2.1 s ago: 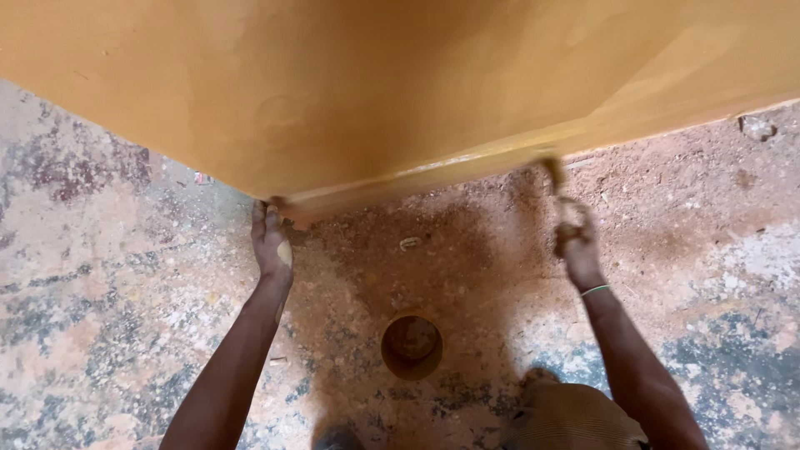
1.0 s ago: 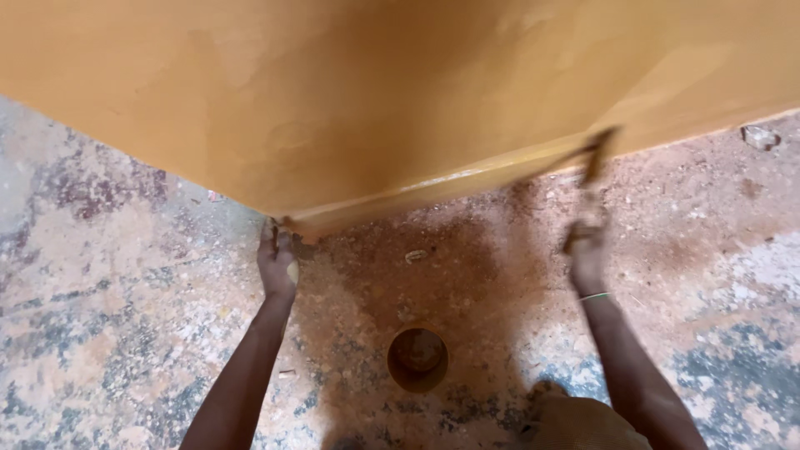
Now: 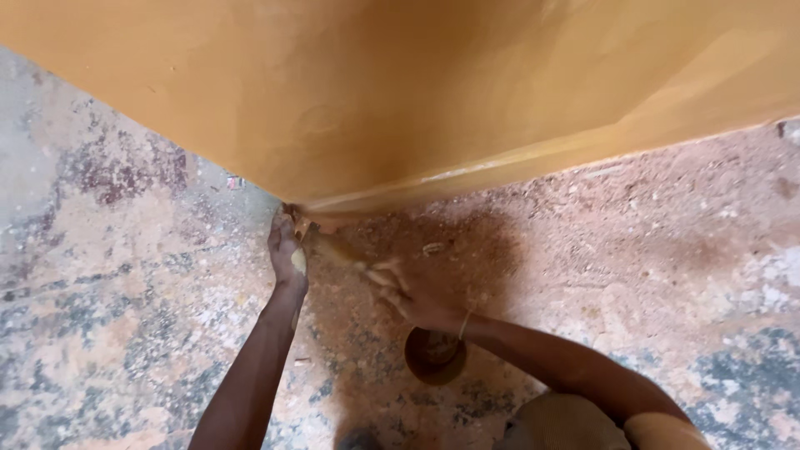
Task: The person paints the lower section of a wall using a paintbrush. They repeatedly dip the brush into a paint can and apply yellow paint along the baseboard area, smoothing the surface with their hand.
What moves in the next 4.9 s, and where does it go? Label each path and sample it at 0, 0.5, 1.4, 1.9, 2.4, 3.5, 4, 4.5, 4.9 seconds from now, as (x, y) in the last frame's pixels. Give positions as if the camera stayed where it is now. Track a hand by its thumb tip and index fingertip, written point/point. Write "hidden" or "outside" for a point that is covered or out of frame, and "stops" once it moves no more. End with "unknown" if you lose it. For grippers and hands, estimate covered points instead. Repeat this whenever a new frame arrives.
wide paintbrush: (350, 257) (624, 203) outside (572, 182) (726, 106) (441, 219) outside (519, 190) (558, 141)
left hand: (286, 220)/(282, 203) (289, 219)/(287, 204) (410, 213)/(385, 178) (426, 218)/(390, 176) (406, 212)/(366, 174) (371, 200)/(337, 167) (363, 204)/(326, 162) (355, 198)/(305, 158) (306, 201)/(252, 181)
right hand: (390, 280)/(385, 269) (594, 239)/(611, 217) (743, 189)/(769, 174) (581, 218)/(572, 216) (707, 174)/(723, 153) (522, 243)/(516, 246) (781, 182)/(769, 196) (543, 233)/(532, 204) (579, 224)/(586, 175)

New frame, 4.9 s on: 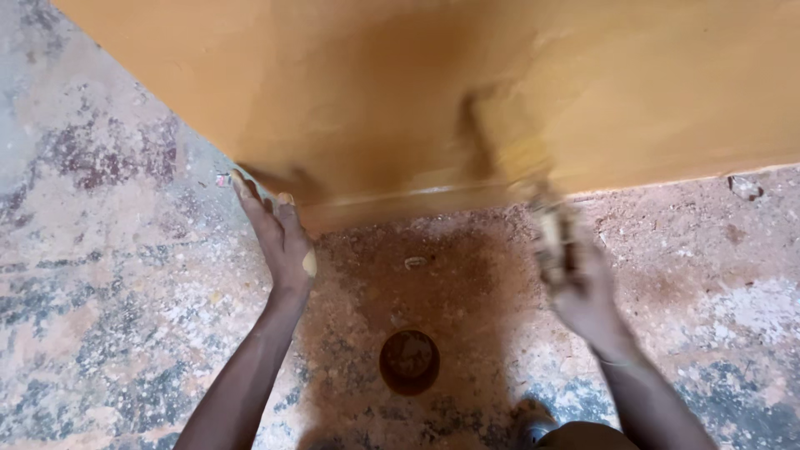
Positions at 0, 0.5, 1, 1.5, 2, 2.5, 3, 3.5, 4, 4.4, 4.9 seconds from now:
wide paintbrush: (528, 166) (450, 235) (458, 146) (413, 262) (414, 166) (436, 256) (361, 255) (579, 228) (331, 280) (570, 221) (353, 282)
left hand: (284, 197)/(232, 172) (267, 200)/(237, 183) (274, 202)/(262, 188) (279, 218)/(273, 206) (284, 223)/(282, 215) (271, 239)/(268, 227) (273, 223)/(268, 209) (250, 227)/(253, 214) (233, 226)/(233, 210) (251, 224)/(249, 211) (288, 237)/(277, 217)
right hand: (541, 245)/(550, 199) (463, 273)/(460, 240) (486, 261)/(492, 203) (416, 286)/(411, 262) (415, 266)/(423, 214) (442, 277)/(444, 265) (384, 280)/(381, 272) (557, 253)/(568, 244) (374, 290)/(360, 277) (559, 253)/(569, 243) (382, 288)/(379, 272)

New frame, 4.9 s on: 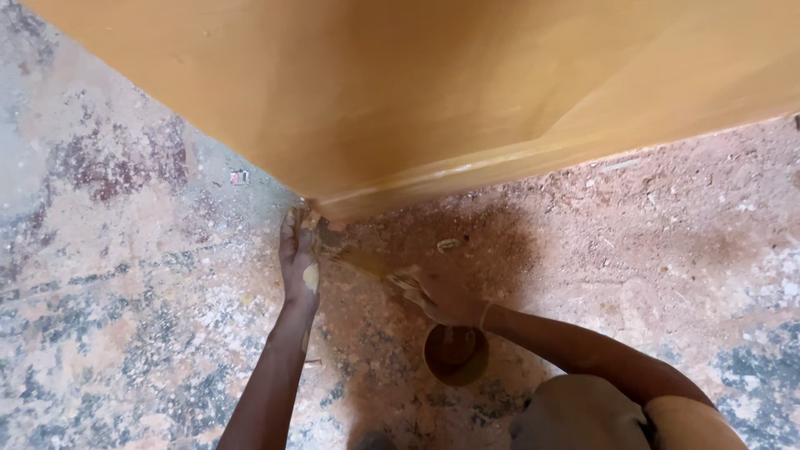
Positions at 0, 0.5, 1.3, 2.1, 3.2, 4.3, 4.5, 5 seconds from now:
wide paintbrush: (378, 267) (645, 196) (635, 175) (625, 172) (718, 175) (527, 196) (392, 212) (450, 218)
left hand: (306, 228)/(292, 209) (326, 230)/(296, 199) (311, 224)/(273, 201) (307, 211)/(277, 195) (295, 211)/(291, 196) (281, 216)/(276, 204) (275, 218)/(273, 205) (254, 222)/(253, 209)
right hand: (408, 271)/(403, 254) (616, 212)/(629, 205) (649, 204)/(652, 189) (643, 211)/(641, 186) (690, 190)/(699, 187) (526, 230)/(526, 216) (393, 257)/(395, 255) (447, 249)/(442, 246)

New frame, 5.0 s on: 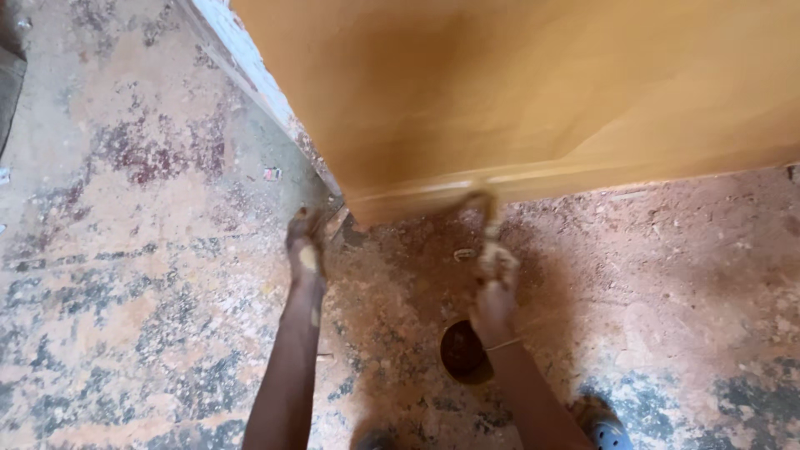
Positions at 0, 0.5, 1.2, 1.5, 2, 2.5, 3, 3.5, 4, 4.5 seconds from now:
wide paintbrush: (491, 225) (356, 264) (370, 282) (469, 314) (467, 374) (493, 360) (525, 344) (515, 230) (464, 220) (603, 227)
round paint can: (465, 351) (465, 351) (465, 351) (465, 351) (465, 351) (470, 378) (473, 380) (489, 378) stops
left hand: (307, 213)/(303, 203) (322, 219)/(321, 209) (345, 224)/(344, 208) (355, 240)/(353, 216) (427, 323)/(400, 278) (470, 417)/(459, 352) (464, 419)/(454, 341) (460, 391)/(445, 323) (349, 222)/(328, 204) (342, 221)/(332, 200)
right hand: (486, 254)/(482, 250) (367, 295)/(368, 267) (383, 292)/(382, 274) (512, 330)/(492, 313) (492, 395)/(481, 386) (482, 404)/(494, 395) (584, 348)/(551, 343) (545, 269)/(533, 263) (488, 259)/(485, 263) (592, 256)/(595, 248)

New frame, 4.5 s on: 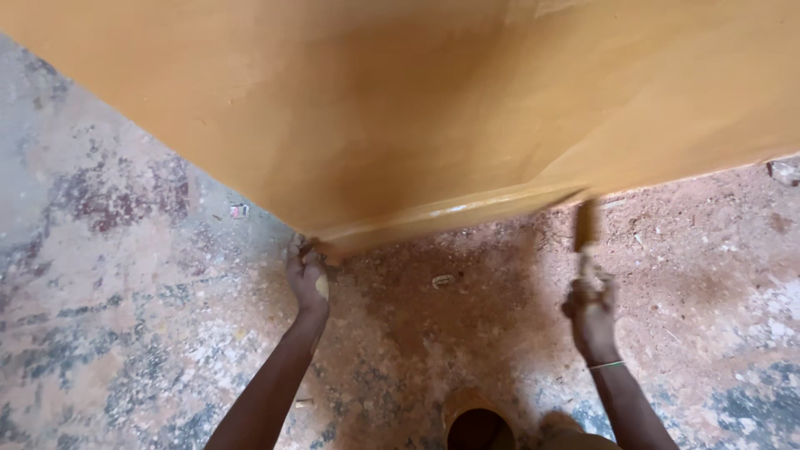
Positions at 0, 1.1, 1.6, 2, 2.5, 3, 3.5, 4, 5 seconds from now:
wide paintbrush: (586, 244) (590, 221) (511, 235) (571, 226) (589, 218) (492, 239) (630, 152) (556, 210) (510, 218)
left hand: (313, 254)/(301, 233) (396, 257)/(362, 223) (403, 259)/(369, 222) (408, 269)/(373, 229) (403, 271)/(364, 231) (402, 273)/(364, 220) (410, 279)/(385, 222) (416, 267)/(383, 214) (406, 265)/(372, 215)
right hand: (577, 276)/(579, 266) (577, 255)/(583, 250) (520, 260)/(516, 253) (567, 253)/(574, 250) (587, 254)/(592, 241) (513, 278)/(510, 262) (623, 199)/(630, 166) (583, 252)/(576, 249) (534, 261)/(521, 249)

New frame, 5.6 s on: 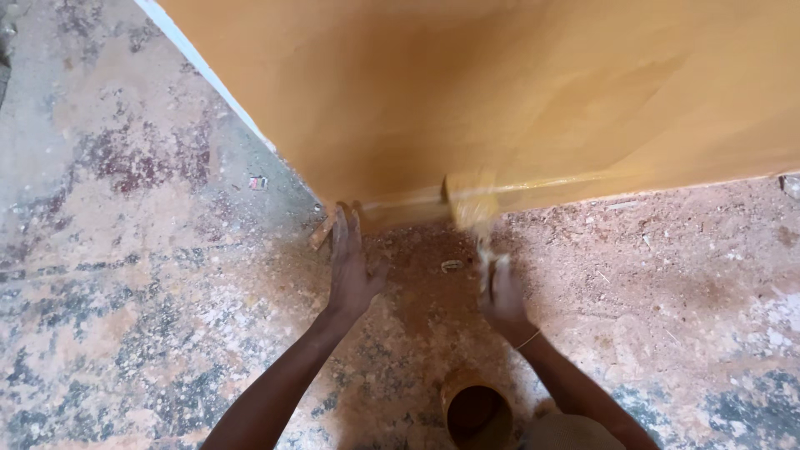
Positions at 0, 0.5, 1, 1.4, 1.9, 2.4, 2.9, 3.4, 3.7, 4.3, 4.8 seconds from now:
wide paintbrush: (478, 216) (498, 186) (432, 204) (429, 230) (481, 183) (487, 225) (683, 195) (517, 228) (687, 227) (500, 239) (614, 209)
left hand: (383, 257)/(350, 200) (371, 249)/(340, 207) (357, 234)/(329, 208) (346, 229)/(327, 207) (348, 229)/(327, 208) (342, 229)/(316, 207) (336, 222)/(313, 202) (329, 219)/(311, 203) (335, 218)/(316, 203) (332, 219)/(315, 204) (338, 221)/(323, 202)
right hand: (483, 266)/(477, 266) (527, 248)/(514, 231) (448, 257)/(443, 241) (446, 272)/(442, 264) (493, 239)/(483, 230) (499, 267)/(500, 244) (681, 209)/(664, 231) (524, 261)/(517, 259) (674, 242)/(670, 244) (515, 257)/(512, 243) (600, 231)/(605, 226)

